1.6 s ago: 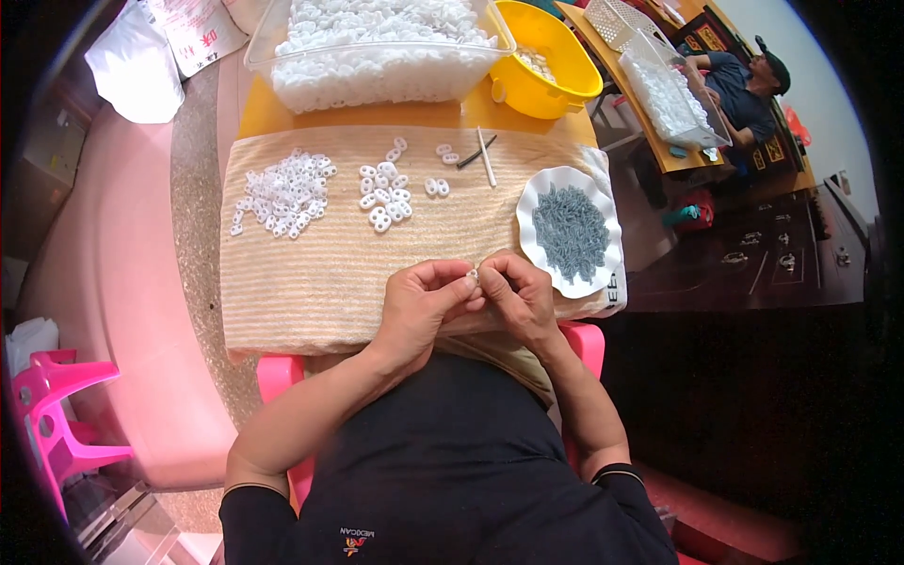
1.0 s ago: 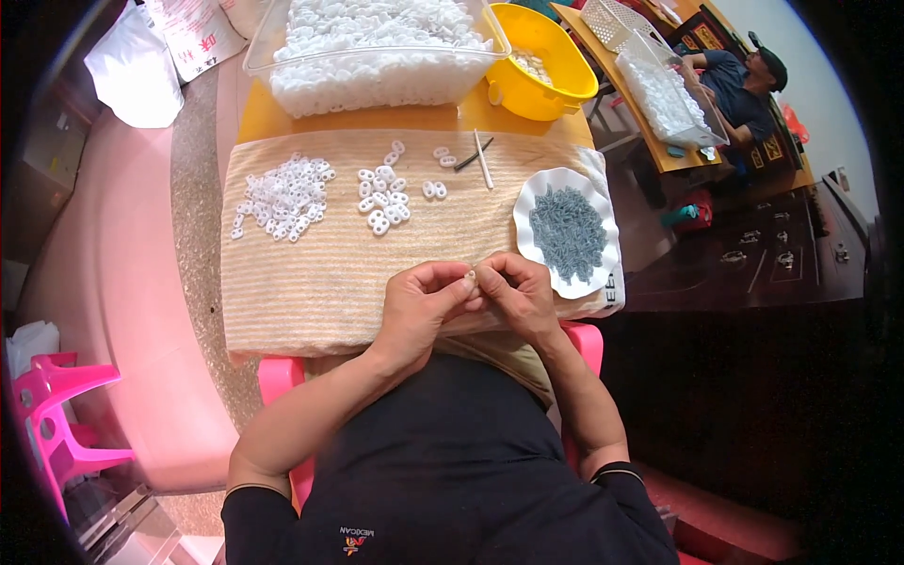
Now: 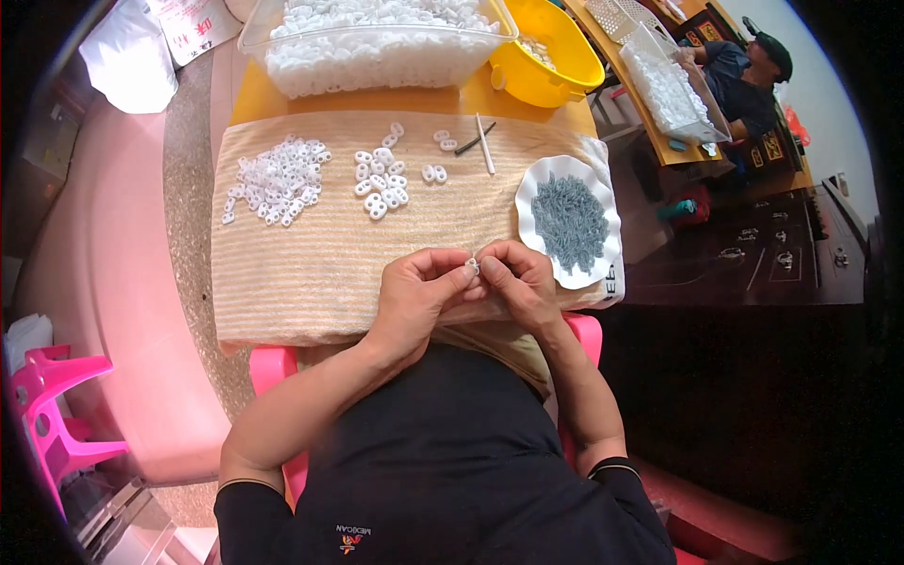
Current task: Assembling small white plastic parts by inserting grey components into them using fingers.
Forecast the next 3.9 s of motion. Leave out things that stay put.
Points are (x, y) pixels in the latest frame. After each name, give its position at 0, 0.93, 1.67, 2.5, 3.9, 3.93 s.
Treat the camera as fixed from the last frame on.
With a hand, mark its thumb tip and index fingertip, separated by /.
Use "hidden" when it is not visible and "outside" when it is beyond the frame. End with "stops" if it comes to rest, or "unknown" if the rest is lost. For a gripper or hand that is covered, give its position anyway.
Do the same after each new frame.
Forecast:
white oval two-hole plastic shell: (448, 144) (448, 144) (447, 150) hidden (486, 219) (486, 222)
left hand: (469, 269)/(470, 259) (467, 264)/(468, 254) (465, 264)/(465, 255) (465, 265)/(465, 255) (455, 258)/(456, 249) (454, 257)/(455, 249)
right hand: (485, 261)/(477, 264) (504, 246)/(495, 237) (454, 151)/(462, 145) (469, 191)/(471, 185) (488, 234)/(485, 209) (487, 237)/(484, 212)

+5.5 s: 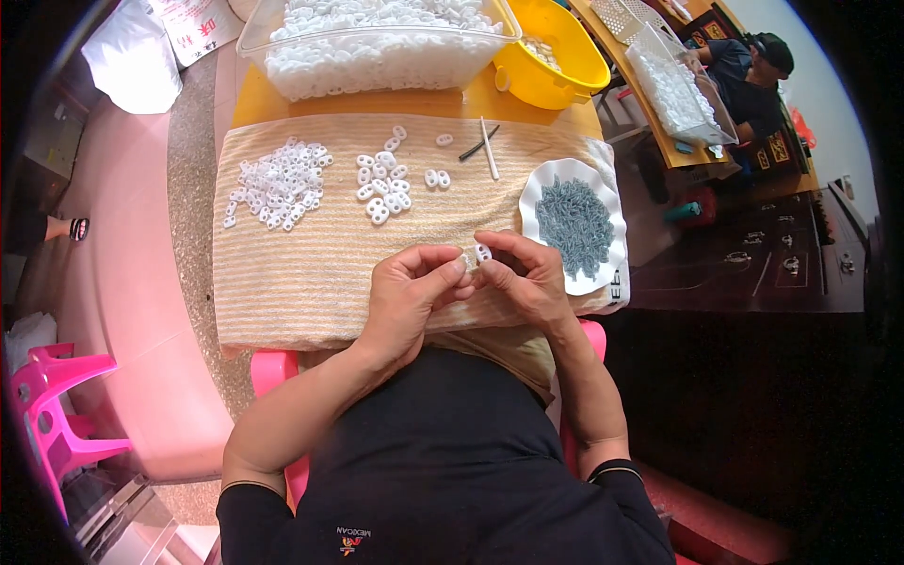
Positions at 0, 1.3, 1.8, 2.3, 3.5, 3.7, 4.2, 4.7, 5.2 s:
small white plastic insert: (468, 258) (469, 263) (472, 267) (473, 267) (471, 275) stops
white oval two-hole plastic shell: (483, 253) (477, 263) (480, 269) (481, 269) (480, 276) stops
right hand: (485, 265)/(477, 237) (480, 276)/(472, 249) (481, 280)/(474, 254) (481, 284)/(476, 254) (481, 291)/(472, 262) stops

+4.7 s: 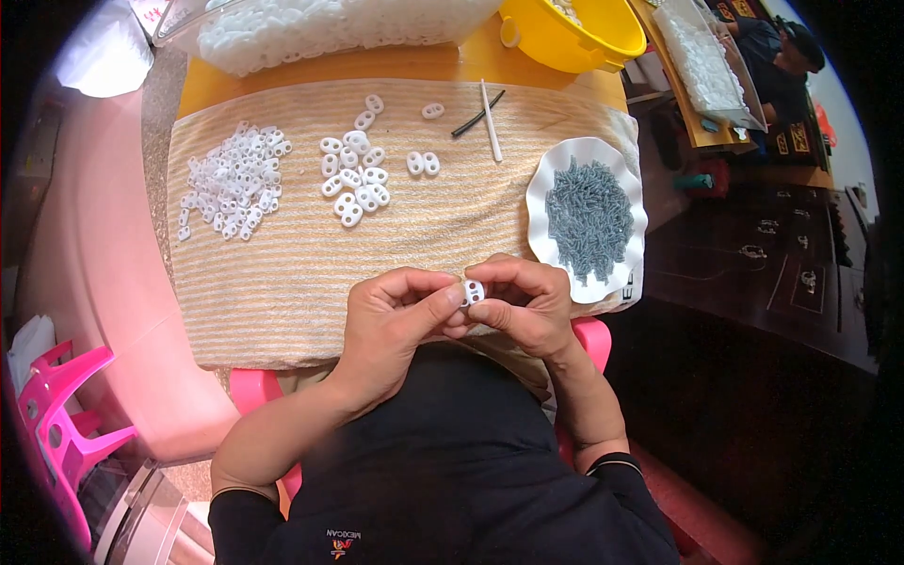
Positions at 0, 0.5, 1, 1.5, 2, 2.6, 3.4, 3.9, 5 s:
white oval two-hole plastic shell: (475, 292) (475, 293) (474, 293) (477, 298) (481, 304) (483, 298) (479, 314) (480, 318) (476, 305)
left hand: (452, 289)/(457, 285) (451, 291)/(456, 284) (451, 292)/(458, 285) (457, 297)/(460, 291) (463, 304)/(464, 294) (460, 294)/(465, 293) (461, 308)/(454, 313) (462, 313)/(449, 316) (463, 301)/(449, 308)
right hand: (472, 311)/(466, 275) (474, 311)/(468, 275) (472, 311)/(466, 276) (476, 314)/(467, 279) (486, 330)/(474, 286) (492, 319)/(478, 279) (484, 341)/(473, 292) (486, 345)/(473, 294) (474, 334)/(469, 284)

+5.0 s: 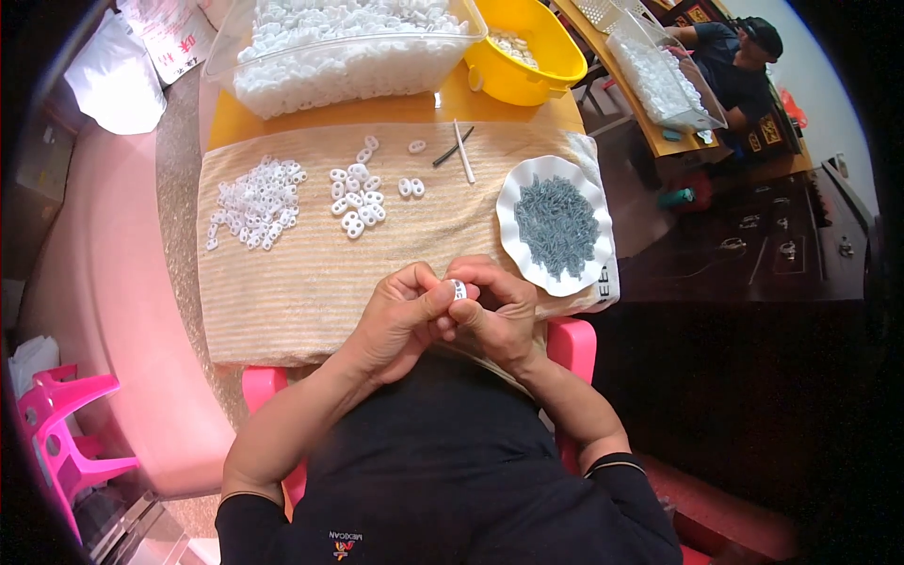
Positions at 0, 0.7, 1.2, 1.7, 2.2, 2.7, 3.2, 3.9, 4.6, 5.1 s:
white oval two-hole plastic shell: (458, 290) (469, 284) (623, 143) hidden hidden hidden hidden hidden hidden hidden
white oval two-hole plastic shell: (417, 145) (417, 145) (417, 145) (417, 145) (415, 147) hidden hidden hidden (424, 174) (424, 174)
small white plastic insert: hidden hidden hidden hidden hidden hidden hidden hidden (431, 251) (461, 284)
left hand: (446, 285)/(436, 295) (437, 281)/(441, 298) (443, 280)/(442, 291) (449, 283)/(446, 294) (455, 287)/(453, 296) (459, 287)/(455, 298) (463, 289)/(461, 300) (465, 289)/(461, 298) (417, 257)/(427, 251) (452, 289)/(460, 287)
right hand: (457, 311)/(451, 274) (469, 305)/(465, 271) (618, 151)/(628, 127) (510, 97)/(512, 86) (429, 156)/(423, 144) (433, 173)/(435, 168) (383, 188)/(375, 177) (381, 199)/(381, 195) (438, 253)/(438, 245) (467, 289)/(461, 283)

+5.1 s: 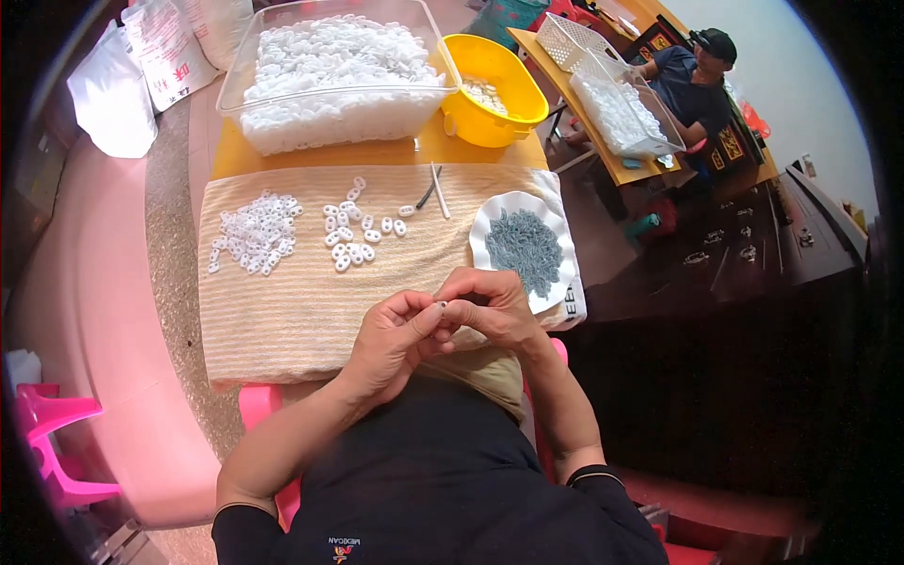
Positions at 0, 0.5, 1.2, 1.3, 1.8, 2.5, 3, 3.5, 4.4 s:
right hand: (447, 307)/(441, 303) (479, 283)/(477, 272) (501, 257)/(502, 254) (502, 256)/(503, 255) (498, 263)/(497, 257) (493, 276)/(497, 269) (487, 285)/(494, 281) stops

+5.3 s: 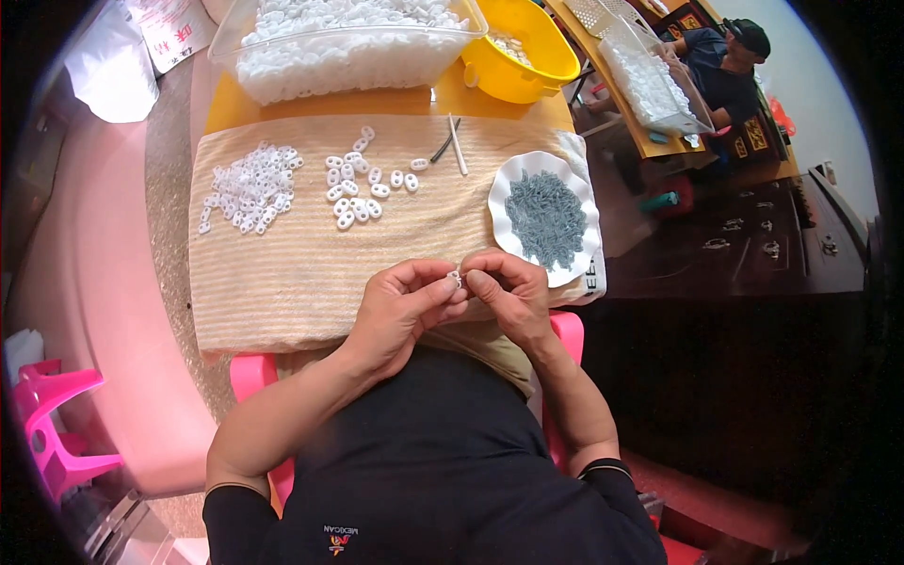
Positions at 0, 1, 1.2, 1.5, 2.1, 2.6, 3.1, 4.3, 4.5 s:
white oval two-hole plastic shell: (420, 164) (420, 164) (420, 164) (420, 164) (420, 164) (420, 164) (420, 164) (442, 184) (456, 219)
small white plastic insert: (455, 278) (453, 280) (452, 281) (454, 280) (454, 279) (453, 280) (451, 280) (434, 256) (434, 256)
small grey spring: (462, 277) (459, 278) (457, 278) (460, 277) (461, 277) (459, 278) (457, 275) (444, 251) (445, 252)
left hand: (447, 282)/(453, 269) (448, 284)/(452, 272) (450, 281)/(454, 275) (451, 279)/(455, 274) (451, 283)/(456, 271) (450, 283)/(453, 273) (450, 284)/(452, 273) (430, 261)/(432, 252) (428, 261)/(428, 251)
right hand: (471, 275)/(465, 269) (465, 281)/(462, 277) (462, 282)/(459, 280) (465, 278)/(460, 277) (468, 276)/(462, 278) (467, 274)/(461, 282) (464, 273)/(457, 279) (446, 194)/(442, 180) (459, 227)/(451, 211)

